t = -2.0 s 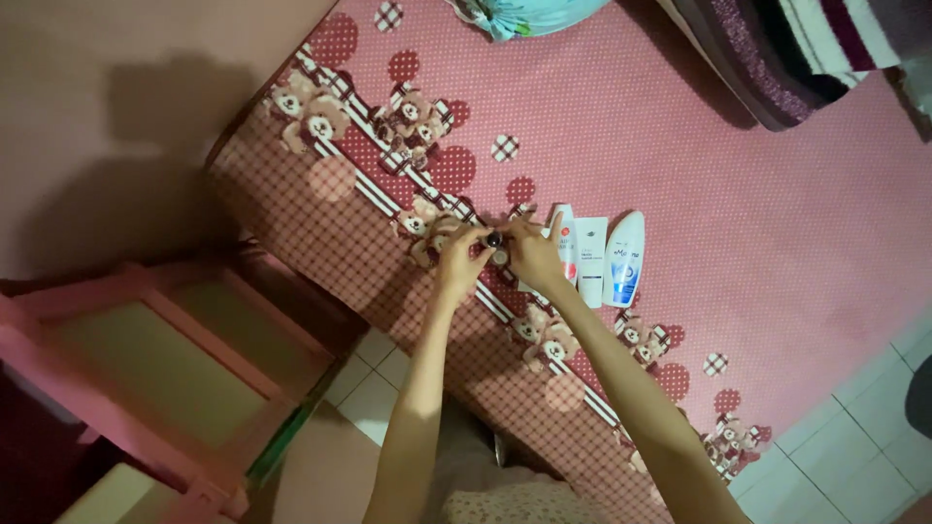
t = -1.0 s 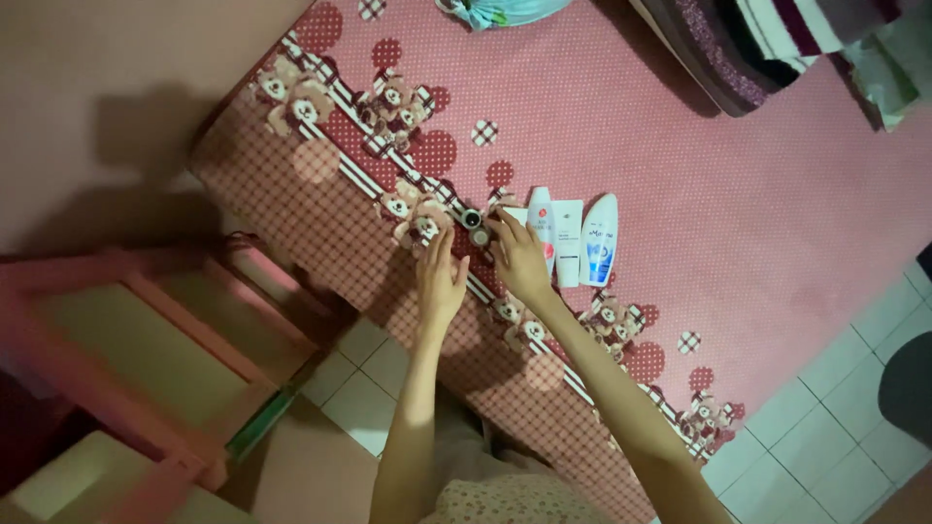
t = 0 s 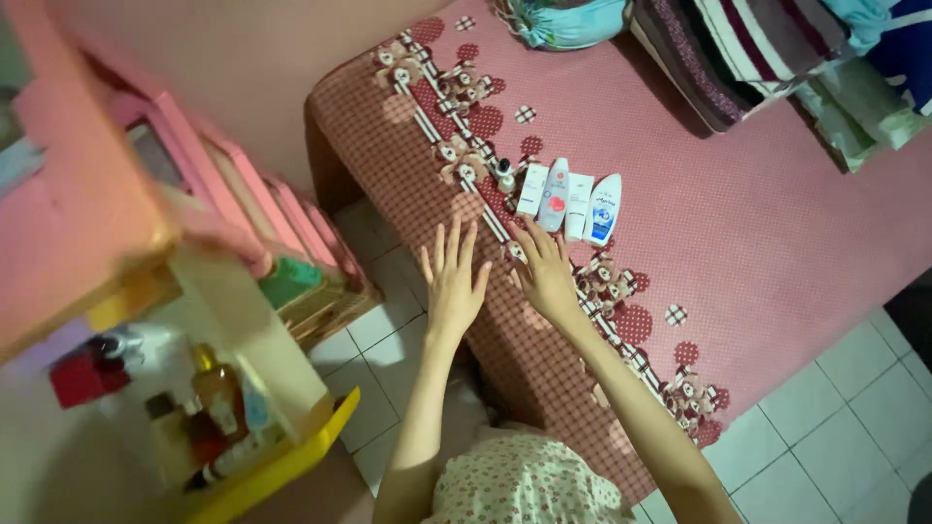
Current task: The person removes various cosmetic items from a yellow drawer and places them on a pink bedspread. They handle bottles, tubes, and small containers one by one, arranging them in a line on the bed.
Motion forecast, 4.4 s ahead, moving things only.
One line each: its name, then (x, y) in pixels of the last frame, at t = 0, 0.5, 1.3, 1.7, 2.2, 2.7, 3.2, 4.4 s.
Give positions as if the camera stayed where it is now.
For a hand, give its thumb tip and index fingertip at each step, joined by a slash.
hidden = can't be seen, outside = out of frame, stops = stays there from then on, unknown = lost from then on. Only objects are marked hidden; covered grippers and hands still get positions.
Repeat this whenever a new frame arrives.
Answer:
small dark dropper bottle: hidden (117, 360) (117, 360) (117, 360) (117, 360) (117, 361) (113, 358) (48, 461)
left hand: (490, 263)/(475, 223) (387, 364)/(353, 328) (98, 445)/(51, 426) (99, 408)/(79, 380) (133, 361)/(133, 348) (128, 361)/(130, 353) (129, 361)/(129, 356) (41, 492)/(53, 464)
right hand: (515, 263)/(510, 224) (424, 346)/(388, 299) (118, 443)/(66, 423) (107, 395)/(92, 386) (137, 359)/(124, 349) (107, 372)/(103, 360) (102, 372)/(101, 361) (65, 460)/(56, 449)

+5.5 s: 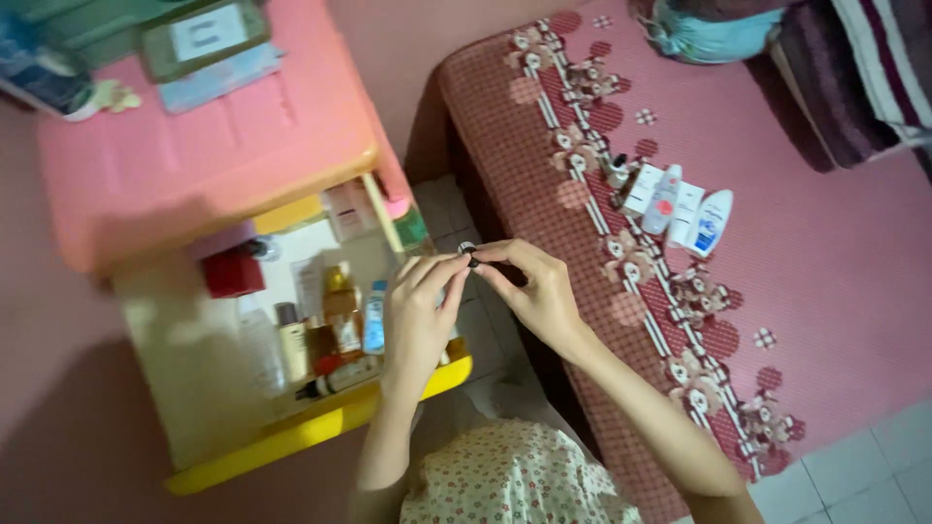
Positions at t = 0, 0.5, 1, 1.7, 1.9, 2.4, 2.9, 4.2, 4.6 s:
small dark dropper bottle: (470, 258) (612, 259) (651, 232) (634, 142) (627, 131) (610, 145) (606, 154) stops
left hand: (465, 269)/(471, 261) (608, 265)/(612, 261) (649, 235)/(651, 232) (632, 144)/(637, 137) (623, 130)/(628, 125) (611, 139)/(610, 137) (604, 154)/(605, 146) (641, 205)/(643, 179) (651, 237)/(651, 207)
right hand: (474, 268)/(474, 257) (618, 269)/(619, 259) (659, 240)/(661, 230) (636, 145)/(639, 137) (631, 133)/(633, 126) (612, 149)/(614, 143) (613, 152)/(610, 148) (665, 208)/(669, 188) (665, 239)/(670, 217)

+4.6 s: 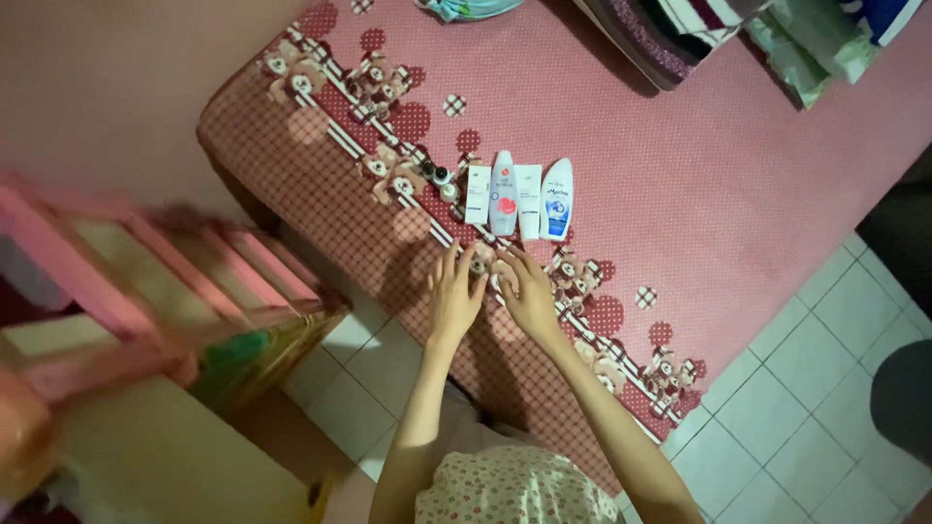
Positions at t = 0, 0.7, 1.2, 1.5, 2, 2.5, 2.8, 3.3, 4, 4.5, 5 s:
black-capped bottle with white label: (37, 505) (37, 505) (37, 505) (37, 505) (37, 505) hidden hidden hidden (48, 509) outside outside
left hand: (486, 279)/(474, 247) (425, 405)/(399, 371) outside outside outside outside outside/(20, 516) (62, 522)/(45, 515) (48, 520)/(37, 515) outside outside
right hand: (500, 278)/(496, 253) (438, 401)/(424, 374) outside outside outside outside/(25, 521) (68, 498)/(89, 477) (73, 496)/(77, 479) (59, 512)/(62, 497) outside outside

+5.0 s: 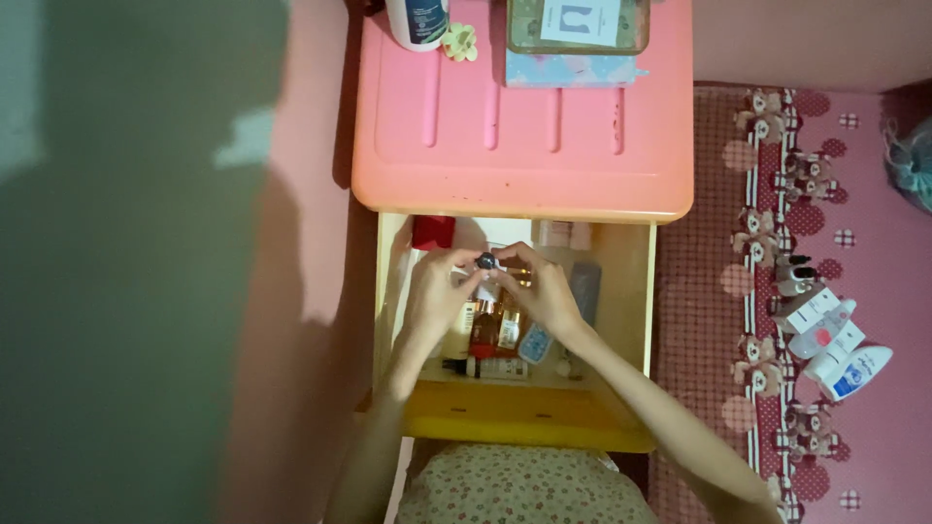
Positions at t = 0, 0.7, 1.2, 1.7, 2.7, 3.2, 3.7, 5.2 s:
black-capped bottle with white label: (486, 266) (480, 308) (494, 340) (529, 365) (800, 411) (837, 366) (830, 298) (772, 269)
left hand: (486, 280)/(482, 262) (477, 308)/(476, 285) (491, 334)/(492, 308) (531, 364)/(524, 341) (835, 425)/(835, 404) (859, 378)/(861, 361) (842, 305)/(848, 292) (781, 268)/(786, 259)
right hand: (489, 277)/(493, 257) (485, 311)/(488, 295) (494, 331)/(500, 318) (539, 362)/(540, 346) (816, 414)/(818, 397) (855, 382)/(862, 366) (853, 308)/(860, 297) (787, 274)/(800, 270)

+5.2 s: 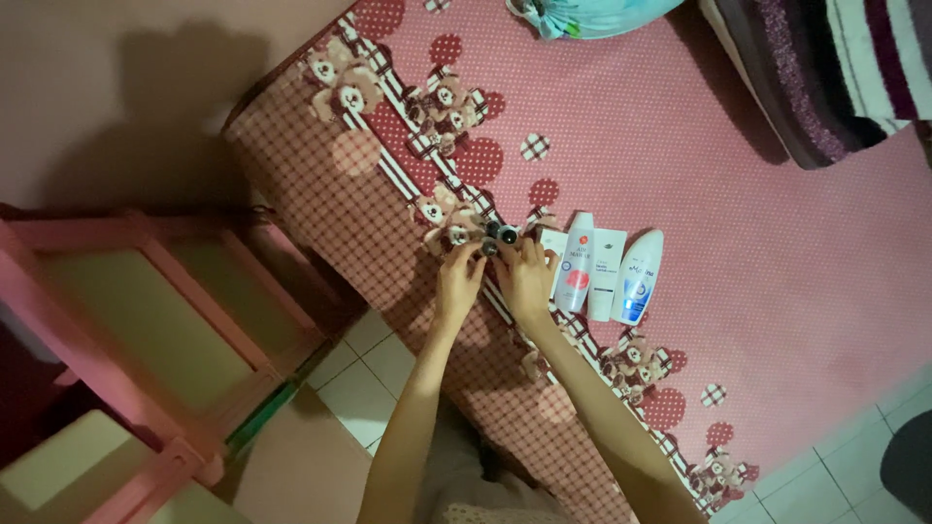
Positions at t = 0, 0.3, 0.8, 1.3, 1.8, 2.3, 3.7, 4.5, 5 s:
left hand: (485, 258)/(482, 246) (486, 259)/(482, 243) (492, 299)/(487, 282) (521, 382)/(516, 365) outside outside outside outside/(152, 515) outside
right hand: (495, 261)/(501, 250) (504, 260)/(506, 252) (533, 301)/(532, 290) (547, 378)/(546, 365) outside/(543, 523) outside outside outside outside

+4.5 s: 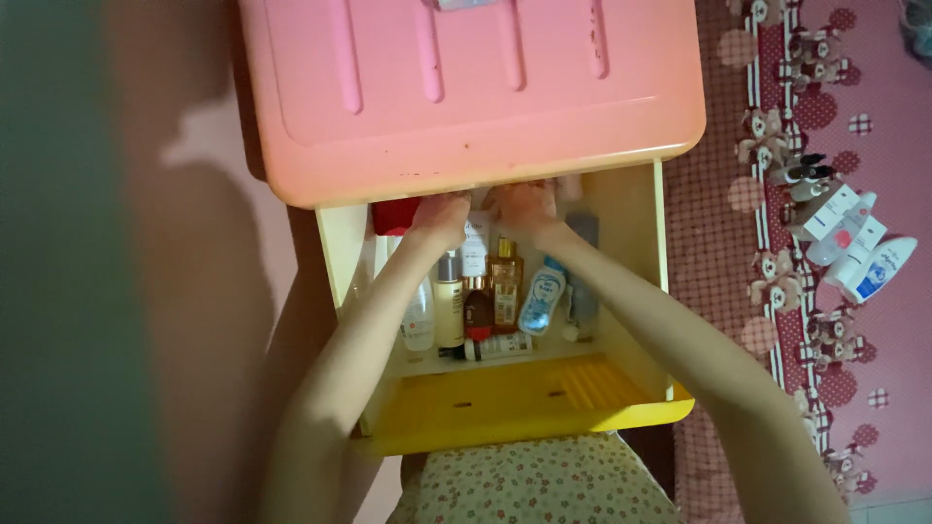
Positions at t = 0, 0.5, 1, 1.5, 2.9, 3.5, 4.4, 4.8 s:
white tube with gold cap: (475, 249) (475, 256) (480, 255) (500, 285) (725, 378) (866, 380) (859, 263) (863, 241)
left hand: (453, 235)/(460, 208) (453, 236)/(459, 215) (459, 229)/(470, 225) (478, 252)/(487, 250) (711, 335)/(713, 336) (878, 342)/(880, 339) (884, 240)/(880, 240) (887, 221)/(888, 220)
right hand: (490, 216)/(500, 218) (482, 224)/(491, 213) (483, 221)/(488, 211) (501, 244)/(506, 232) (757, 328)/(735, 317) (912, 343)/(904, 330) (888, 259)/(881, 251) (887, 238)/(880, 234)

